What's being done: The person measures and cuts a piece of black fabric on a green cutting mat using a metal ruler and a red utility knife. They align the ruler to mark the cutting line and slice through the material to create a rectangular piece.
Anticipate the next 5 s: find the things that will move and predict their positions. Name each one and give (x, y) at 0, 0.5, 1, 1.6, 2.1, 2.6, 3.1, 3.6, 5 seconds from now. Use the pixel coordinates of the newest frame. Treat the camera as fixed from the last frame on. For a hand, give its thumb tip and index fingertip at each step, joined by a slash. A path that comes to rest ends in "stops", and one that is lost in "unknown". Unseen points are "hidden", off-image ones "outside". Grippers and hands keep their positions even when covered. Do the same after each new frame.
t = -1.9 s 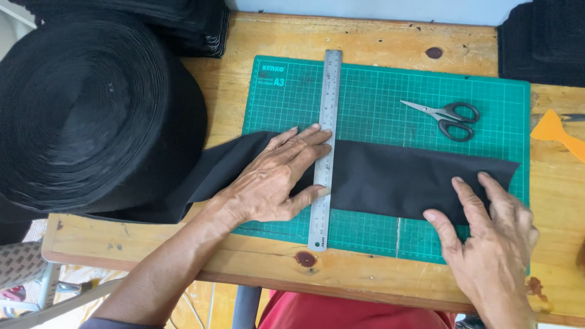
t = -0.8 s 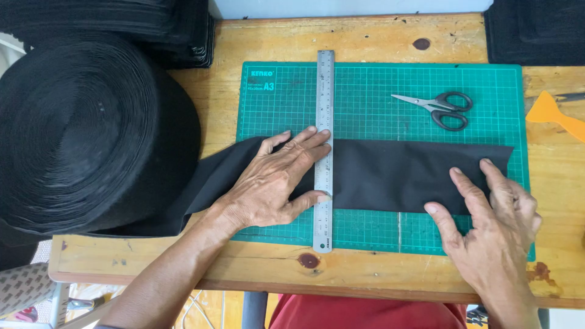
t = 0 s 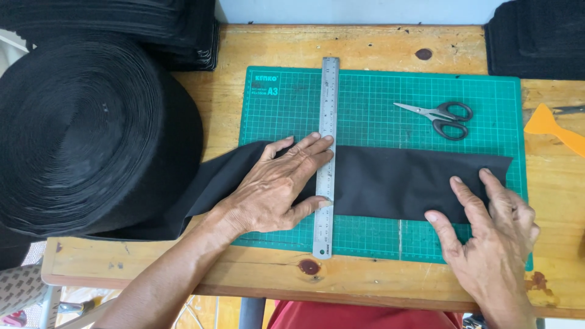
left hand: (327, 202)/(332, 153) (328, 202)/(332, 152) (327, 204)/(331, 154) (324, 216)/(331, 153) (325, 216)/(331, 153) stops
right hand: (429, 215)/(453, 183) (429, 215)/(453, 184) (430, 216)/(454, 184) (431, 216)/(456, 184) (431, 215)/(455, 183) (430, 215)/(454, 183) (428, 213)/(452, 183) (429, 214)/(453, 183) (576, 230)/outside

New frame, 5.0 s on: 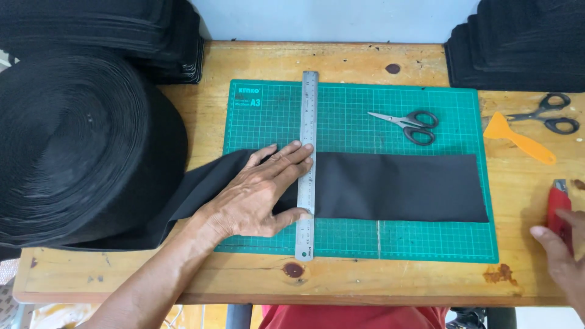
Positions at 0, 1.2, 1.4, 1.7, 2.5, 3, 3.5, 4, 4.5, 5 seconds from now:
red utility knife: (559, 219) (478, 209) (434, 206) (362, 202) (330, 197) (315, 199) (317, 248) (315, 274) (343, 182) (315, 195)
right hand: (538, 227)/(559, 218) (472, 222)/(478, 189) (416, 195)/(424, 160) (343, 192)/(344, 166) (320, 186)/(324, 162) (310, 187)/(313, 165) (312, 231)/(312, 211) (311, 253)/(311, 233) (334, 167)/(337, 148) (311, 182)/(315, 160)

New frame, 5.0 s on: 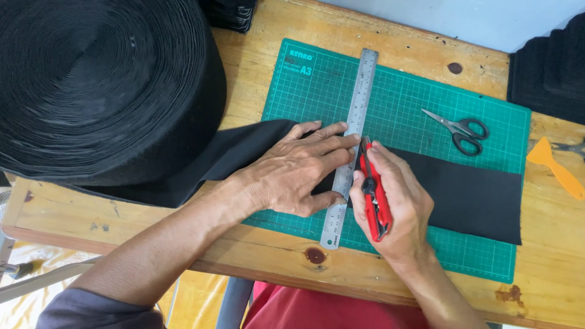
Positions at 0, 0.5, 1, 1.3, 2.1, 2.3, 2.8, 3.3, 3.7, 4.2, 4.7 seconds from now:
metal ruler: (349, 149) (349, 150) (349, 150) (348, 150) (347, 151) (348, 152) (338, 123) (334, 104) (332, 103) stops
red utility knife: (374, 190) (367, 243) (386, 273) (410, 182) (387, 241) (490, 229) (532, 233) (516, 235) (538, 240) (535, 241) (522, 239)
rectangular black fabric piece: (440, 193) (440, 193) (440, 193) (440, 193) (440, 193) (440, 193) (426, 188) (416, 174) (470, 173) (462, 175) (460, 172)
long black fabric strip from a roll: (232, 152) (231, 152) (231, 152) (230, 152) (229, 152) (228, 153) (232, 145) (226, 140) (219, 139) (213, 138) (302, 86)
left hand: (335, 202)/(351, 159) (336, 201)/(354, 154) (337, 202)/(352, 157) (335, 202)/(350, 158) (334, 201)/(351, 157) (336, 204)/(352, 158) (334, 170)/(341, 121) (331, 153)/(330, 104) (326, 153)/(328, 102) (294, 112)/(305, 70) (312, 79)/(307, 51)
right hand: (357, 173)/(369, 151) (350, 222)/(358, 199) (361, 248)/(365, 229) (387, 162)/(395, 142) (363, 220)/(364, 201) (484, 205)/(478, 181) (506, 204)/(527, 209) (481, 202)/(511, 212) (532, 215)/(539, 223) (514, 210)/(542, 219) (507, 210)/(529, 217)

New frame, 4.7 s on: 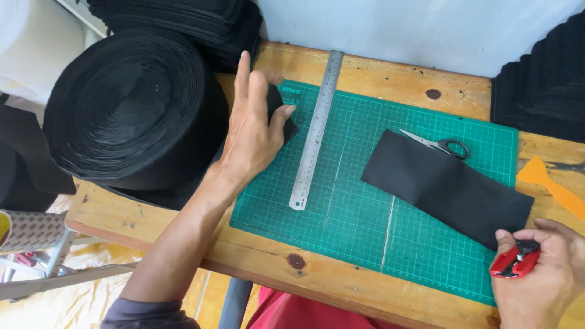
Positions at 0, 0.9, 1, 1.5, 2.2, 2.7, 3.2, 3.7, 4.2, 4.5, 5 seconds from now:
red utility knife: (516, 260) (537, 280) (536, 279) (556, 274) (510, 258) (545, 260) (546, 253) (575, 237) stops
rectangular black fabric piece: (445, 189) (460, 206) (460, 206) (464, 207) (424, 200) (425, 198) (431, 199) (429, 201) (411, 180) (403, 176) (405, 162)
long black fabric strip from a roll: (273, 111) (280, 169) (281, 163) (244, 92) (222, 107) (230, 126) stops
small black-handled scissors: (440, 146) (440, 146) (440, 146) (440, 146) (440, 146) (440, 146) (440, 146) (440, 146) (440, 146) (455, 150) (480, 156)
left hand: (287, 107)/(279, 86) (277, 208)/(275, 171) (274, 191)/(278, 167) (233, 128)/(239, 94) (258, 118)/(258, 113) (331, 149)/(315, 148) (377, 194)/(360, 134) (384, 189)/(392, 142) (378, 182)/(379, 158) (375, 181)/(388, 161) (383, 184)/(378, 157)
right hand: (501, 230)/(522, 237) (511, 246)/(531, 250) (511, 245)/(531, 251) (521, 244)/(541, 250) (479, 236)/(495, 228) (543, 245)/(548, 229) (560, 226)/(560, 215) (503, 192)/(511, 179) (492, 143)/(488, 135) (456, 170)/(481, 141) (473, 176)/(491, 176)

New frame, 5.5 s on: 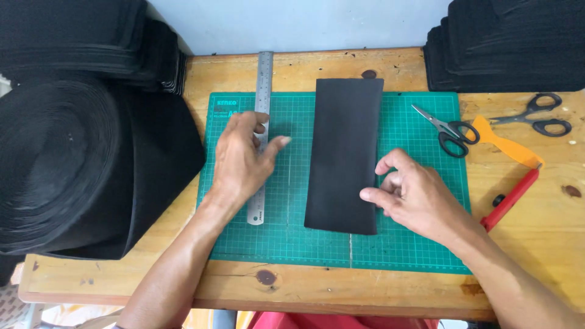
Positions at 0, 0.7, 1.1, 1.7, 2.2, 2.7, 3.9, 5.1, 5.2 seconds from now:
metal ruler: (261, 137) (257, 138) (259, 137) (293, 157) (295, 204) (297, 195) (300, 214) stops
rectangular black fabric piece: (345, 156) (361, 136) (354, 134) (353, 136) (352, 136) (364, 134) stops
left hand: (285, 139)/(266, 125) (264, 140)/(249, 111) (260, 137)/(249, 106) (296, 152)/(310, 142) (311, 199)/(333, 187) (316, 193)/(339, 183) (323, 220)/(337, 200) stops
right hand: (364, 196)/(380, 180) (395, 167)/(392, 155) (402, 173)/(392, 147) (393, 178)/(390, 153) (395, 189)/(378, 158) (394, 195)/(390, 186) (395, 207)/(391, 189) (393, 212)/(388, 194) (394, 212)/(389, 195)

